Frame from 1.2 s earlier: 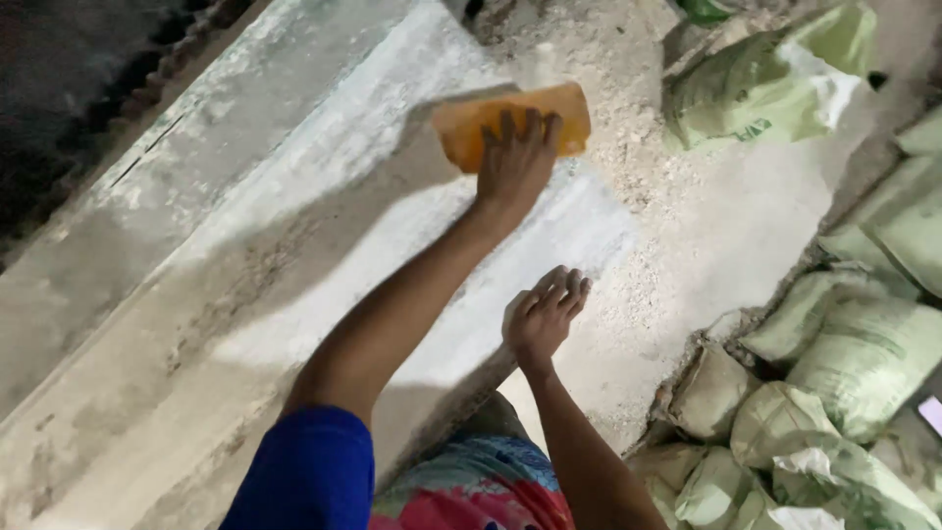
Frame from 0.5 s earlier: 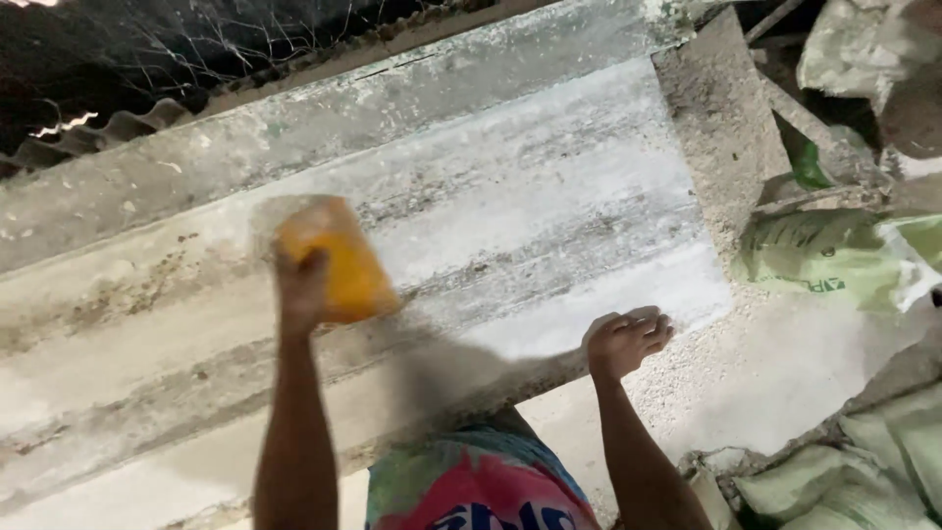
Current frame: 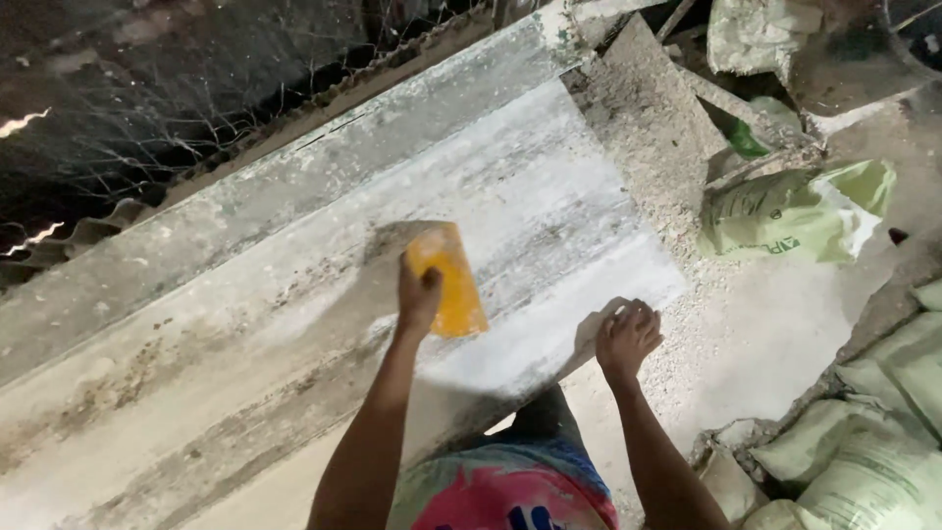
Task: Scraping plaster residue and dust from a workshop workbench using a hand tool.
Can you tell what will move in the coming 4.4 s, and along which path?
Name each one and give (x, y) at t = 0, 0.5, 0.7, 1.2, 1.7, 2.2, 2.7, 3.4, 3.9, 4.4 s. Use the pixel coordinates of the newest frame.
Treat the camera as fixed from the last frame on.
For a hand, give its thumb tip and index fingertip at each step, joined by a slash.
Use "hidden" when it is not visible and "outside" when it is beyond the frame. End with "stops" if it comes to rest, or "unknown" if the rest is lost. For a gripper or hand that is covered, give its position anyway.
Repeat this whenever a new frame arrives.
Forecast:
orange plastic scraper: (446, 280) (554, 181) (630, 189) (434, 383) (401, 499) outside outside outside outside outside
left hand: (437, 268)/(415, 249) (549, 165)/(521, 149) (638, 167)/(631, 142) (419, 385)/(395, 374) (382, 502)/(349, 508) outside outside outside outside outside
right hand: (610, 319)/(634, 304) (648, 262)/(660, 250) (645, 262)/(658, 250) (660, 262)/(671, 260) unknown

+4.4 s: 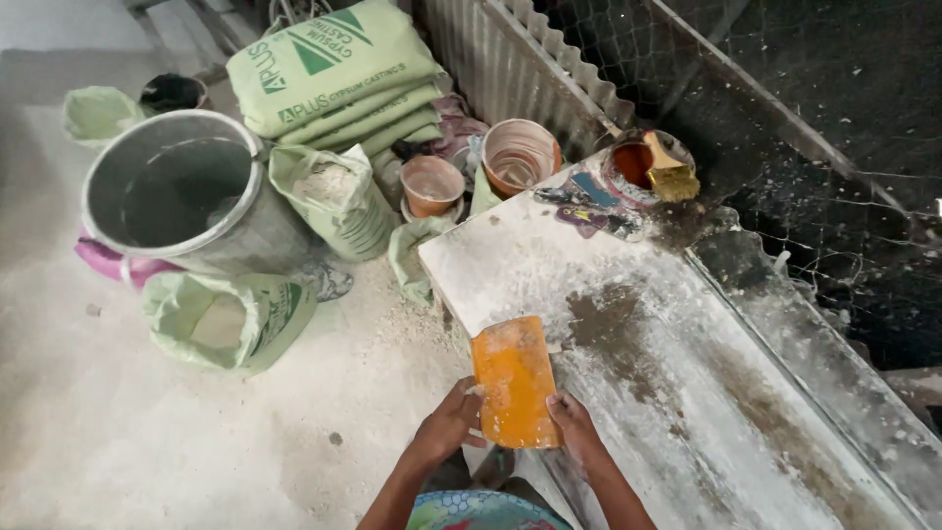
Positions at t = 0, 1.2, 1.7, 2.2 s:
orange plastic scraper: (515, 383) (522, 210) (526, 206) (546, 209)
left hand: (476, 388)/(484, 381) (500, 207)/(499, 215) (503, 199)/(500, 208) (526, 198)/(515, 200)
right hand: (551, 399)/(542, 400) (575, 234)/(592, 238) (594, 244)/(603, 247) (597, 241)/(605, 245)

